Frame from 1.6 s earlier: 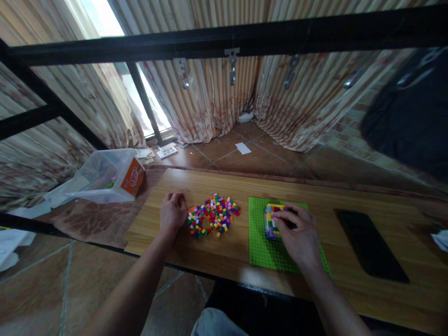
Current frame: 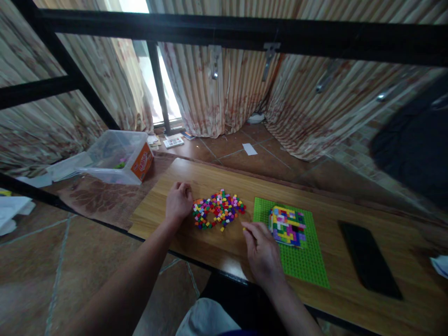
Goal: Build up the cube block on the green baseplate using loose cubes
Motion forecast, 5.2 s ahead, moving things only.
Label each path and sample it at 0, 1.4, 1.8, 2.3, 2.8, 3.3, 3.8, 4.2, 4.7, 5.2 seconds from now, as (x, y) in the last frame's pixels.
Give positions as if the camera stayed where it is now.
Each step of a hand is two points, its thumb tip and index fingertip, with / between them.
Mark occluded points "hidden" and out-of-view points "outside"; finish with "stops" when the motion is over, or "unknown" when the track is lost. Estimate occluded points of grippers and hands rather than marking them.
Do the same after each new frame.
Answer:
small orange cube: (243, 224) (280, 214) (279, 215) hidden hidden hidden hidden hidden hidden hidden
small yellow cube: (222, 229) (222, 229) (222, 229) (222, 229) (219, 228) (225, 231) (268, 227) (277, 217) stops
right hand: (249, 231)/(240, 225) (281, 213)/(278, 214) (281, 215)/(280, 215) (257, 229)/(255, 222) (220, 231)/(218, 230) (229, 238)/(222, 234) (271, 231)/(266, 228) (279, 219)/(276, 218) (281, 217)/(278, 216) (279, 225)/(279, 215)

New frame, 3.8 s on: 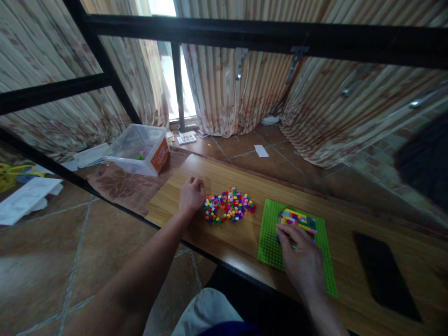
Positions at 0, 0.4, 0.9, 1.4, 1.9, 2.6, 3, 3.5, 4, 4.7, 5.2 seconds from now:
small yellow cube: (278, 227) (287, 219) (289, 217) (288, 216) hidden hidden hidden hidden hidden hidden hidden
small purple cube: hidden hidden hidden hidden hidden (233, 220) (229, 216) (246, 236) (281, 240) (313, 236) (331, 244)
right hand: (280, 231)/(275, 228) (289, 221)/(285, 220) (291, 219)/(288, 218) (289, 227)/(289, 218) (275, 232)/(287, 216) (232, 223)/(233, 215) (230, 218)/(228, 215) (251, 242)/(243, 233) (284, 248)/(278, 242) (317, 245)/(309, 235) (337, 250)/(329, 244)

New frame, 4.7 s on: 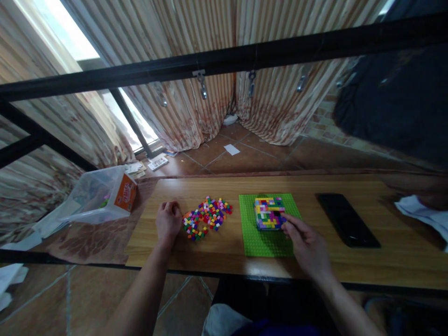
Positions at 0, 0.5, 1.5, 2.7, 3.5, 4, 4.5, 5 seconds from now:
pile of loose colorful cubes: (206, 217) (206, 217) (206, 217) (210, 216) (219, 222) (214, 223) stops
small purple cube: (282, 216) (294, 218) (227, 221) hidden hidden hidden hidden hidden
small red cube: hidden hidden hidden hidden hidden hidden (218, 220) (243, 267)
left hand: (176, 208)/(179, 205) (175, 207)/(179, 205) (176, 209)/(180, 207) (202, 207)/(200, 199) (201, 211)/(206, 205) (193, 237)/(191, 226) (217, 248)/(200, 228) (224, 264)/(220, 247)
right hand: (286, 223)/(280, 216) (298, 222)/(294, 218) (231, 223)/(226, 222) (206, 206)/(203, 200) (220, 206)/(212, 207) (236, 228)/(229, 224) (219, 221)/(217, 224) (248, 266)/(240, 263)

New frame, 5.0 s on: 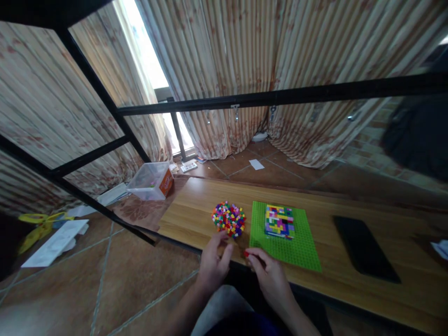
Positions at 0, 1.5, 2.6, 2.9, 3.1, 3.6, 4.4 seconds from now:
small red cube: (246, 255) (294, 224) (282, 218) (282, 218) (281, 217) (287, 218) (288, 218)
left hand: (231, 246)/(230, 234) (257, 248)/(262, 250) (257, 249)/(260, 244) (259, 238)/(261, 236) (265, 225)/(269, 226) (278, 218)/(281, 217) (277, 217)/(278, 218)
right hand: (250, 254)/(244, 253) (300, 228)/(294, 227) (285, 218)/(285, 217) (284, 219)/(285, 218) (284, 218)/(284, 218) (292, 221)/(289, 217) (293, 221)/(289, 218)

